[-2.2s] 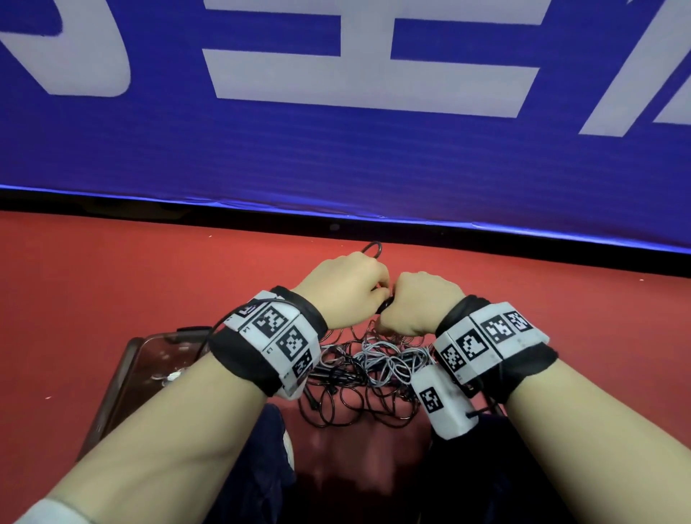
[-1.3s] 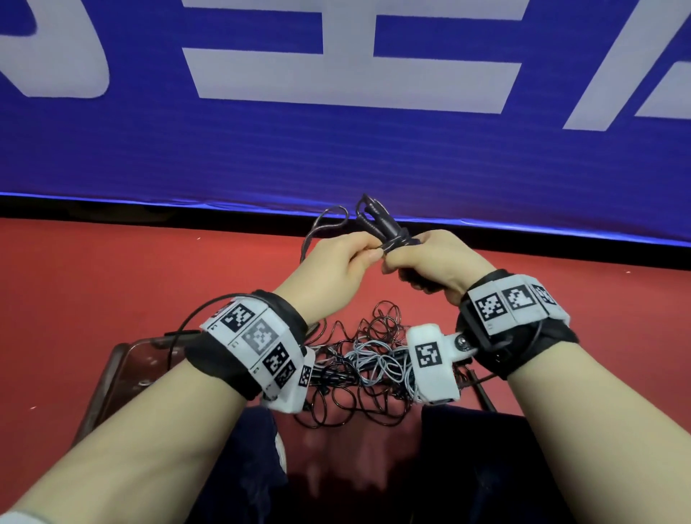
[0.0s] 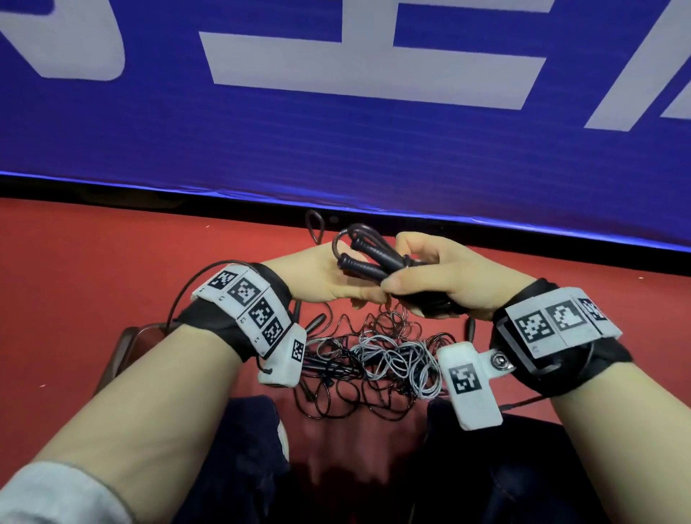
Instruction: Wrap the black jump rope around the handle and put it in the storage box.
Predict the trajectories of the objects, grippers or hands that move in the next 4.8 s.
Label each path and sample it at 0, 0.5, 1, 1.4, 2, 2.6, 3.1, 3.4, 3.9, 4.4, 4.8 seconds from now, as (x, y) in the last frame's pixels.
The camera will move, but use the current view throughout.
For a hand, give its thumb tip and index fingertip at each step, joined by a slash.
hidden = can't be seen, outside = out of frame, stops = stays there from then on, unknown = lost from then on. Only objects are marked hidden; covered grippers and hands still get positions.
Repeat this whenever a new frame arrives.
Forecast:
black jump rope: (402, 272) (383, 332) (393, 273) (404, 227) (404, 243) (399, 251) (381, 247) (371, 247) (391, 239) (395, 243) (401, 251)
left hand: (381, 297)/(391, 291) (371, 317)/(362, 318) (384, 257)/(387, 259) (398, 219)/(380, 232) (393, 220)/(398, 233) (396, 226)/(398, 252) (386, 221)/(368, 241) (388, 224)/(369, 241) (408, 206)/(362, 231) (423, 196)/(363, 243) (418, 204)/(402, 237)
right hand: (379, 288)/(400, 272) (373, 360)/(381, 335) (371, 288)/(388, 287) (376, 237)/(406, 252) (402, 192)/(381, 235) (392, 204)/(365, 233) (364, 276)/(368, 228) (367, 259)/(380, 233) (369, 256)/(380, 237) (373, 277)/(376, 260) (395, 281)/(374, 260)

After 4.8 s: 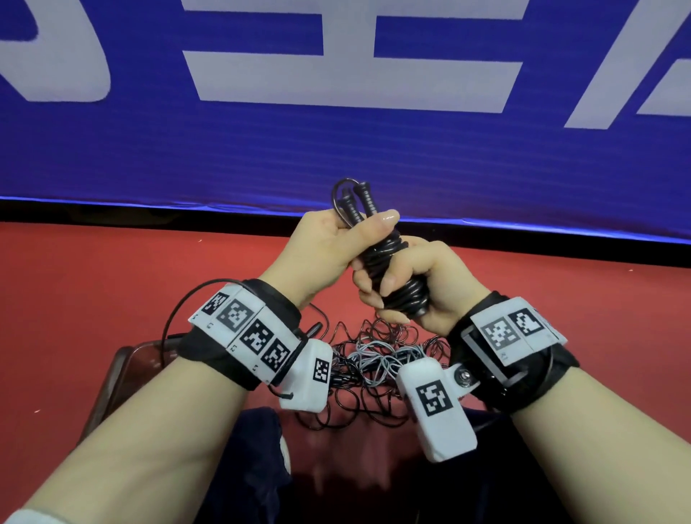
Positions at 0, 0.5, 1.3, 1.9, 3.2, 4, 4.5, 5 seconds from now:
black jump rope: (385, 259) (381, 251) (398, 256) (395, 280) (392, 257) (374, 262) (357, 261) (356, 260)
left hand: (398, 213)/(386, 245) (382, 214)/(374, 241) (386, 242)/(392, 254) (385, 239)/(385, 242) (377, 208)/(407, 219) (366, 211)/(393, 223) (357, 211)/(385, 243) (359, 207)/(396, 227)
right hand: (380, 289)/(359, 269) (361, 263)/(359, 254) (376, 293)/(380, 241) (364, 215)/(336, 254) (395, 193)/(362, 217) (383, 211)/(358, 209) (372, 220)/(351, 219) (376, 241)/(363, 227)

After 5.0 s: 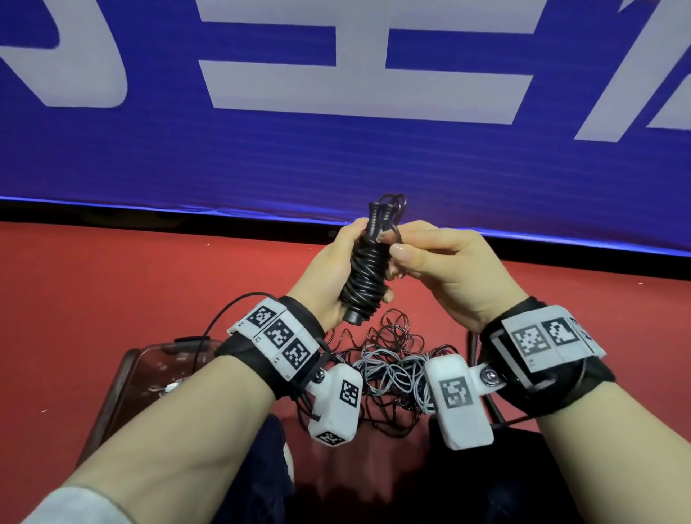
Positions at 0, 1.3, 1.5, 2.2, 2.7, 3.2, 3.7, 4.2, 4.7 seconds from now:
black jump rope: (368, 270) (371, 276) (371, 278) (389, 287) (386, 271) (384, 278) (369, 278) (318, 252) (266, 266)
left hand: (372, 218)/(408, 238) (372, 227)/(390, 234) (374, 231)/(394, 239) (391, 249)/(366, 254) (394, 254)/(365, 263) (345, 219)/(345, 239) (321, 219)/(332, 240) (254, 224)/(270, 232) (211, 252)/(222, 254)
right hand: (390, 253)/(377, 238) (406, 238)/(398, 244) (404, 245)/(398, 250) (391, 233)/(375, 249) (358, 285)/(376, 249) (377, 306)/(365, 270) (358, 307)/(366, 278) (319, 278)/(317, 250) (279, 290)/(271, 261)

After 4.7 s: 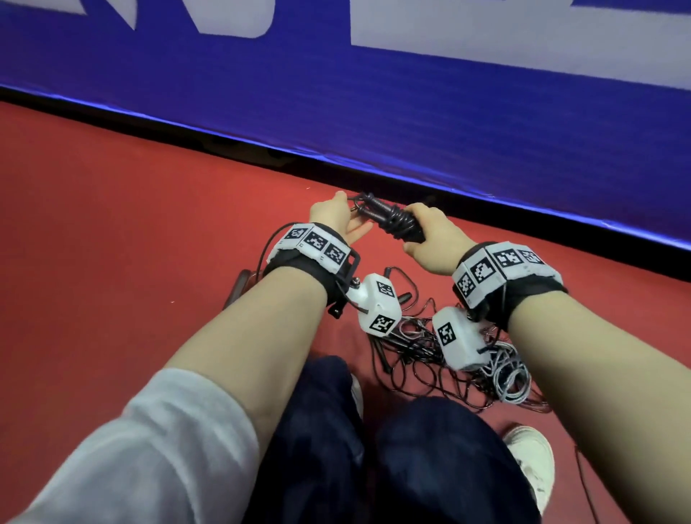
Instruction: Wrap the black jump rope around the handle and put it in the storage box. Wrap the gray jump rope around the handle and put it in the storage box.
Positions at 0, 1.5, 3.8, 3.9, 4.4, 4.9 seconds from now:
black jump rope: (393, 219) (278, 316) hidden hidden (287, 321) (287, 321)
left hand: (344, 196)/(352, 200) (271, 310)/(273, 318) (376, 254)/(382, 258) (386, 254)/(391, 265) (377, 323)/(388, 325) (374, 338)/(385, 325)
right hand: (402, 246)/(397, 215) (284, 310)/(281, 309) (431, 280)/(429, 287) (450, 286)/(446, 293) (415, 321)/(407, 322) (412, 333)/(407, 332)

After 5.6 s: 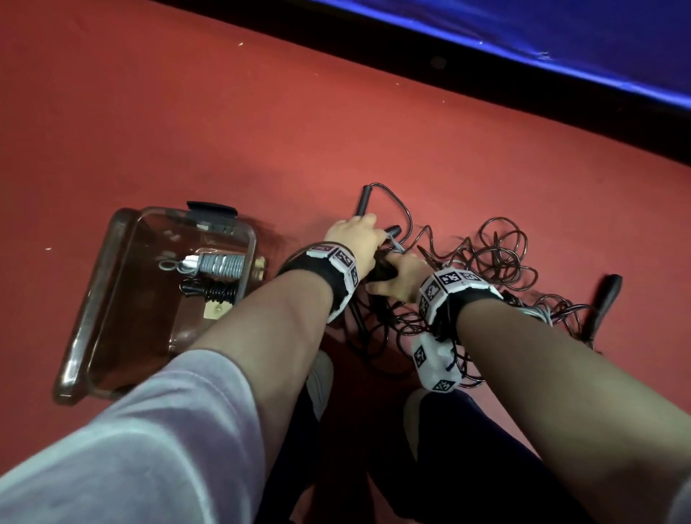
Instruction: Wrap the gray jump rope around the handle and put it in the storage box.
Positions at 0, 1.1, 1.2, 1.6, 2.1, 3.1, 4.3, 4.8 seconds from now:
left hand: (368, 251)/(380, 236) outside outside unknown
right hand: (365, 287)/(380, 273) outside/(671, 2) outside outside outside (621, 261)/(680, 256) (658, 233)/outside unknown

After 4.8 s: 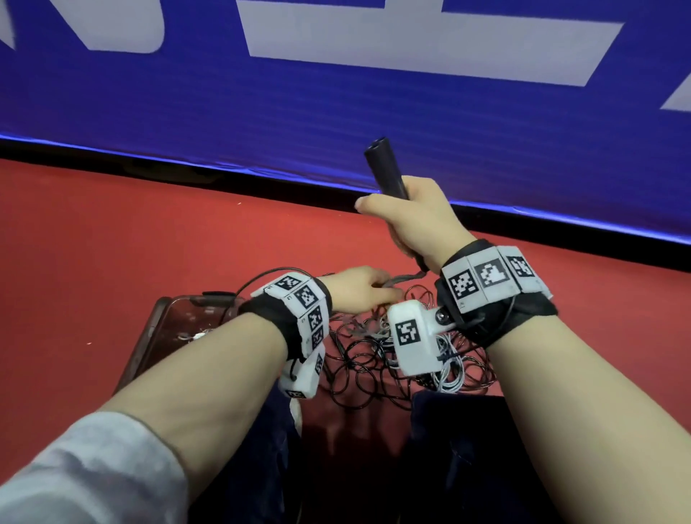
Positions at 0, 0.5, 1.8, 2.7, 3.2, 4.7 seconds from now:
gray jump rope with black handles: (393, 186) (422, 203) (384, 261) (391, 257) (384, 254) (360, 304)
left hand: (404, 293)/(390, 302) (376, 238)/(390, 256) (384, 225)/(361, 250) (391, 239)/(350, 282) (376, 247)/(346, 260) (349, 257)/(335, 260)
right hand: (355, 199)/(397, 203) (384, 226)/(435, 221) (357, 283)/(390, 267) (405, 277)/(414, 269) (398, 271)/(404, 266) (381, 316)/(389, 314)

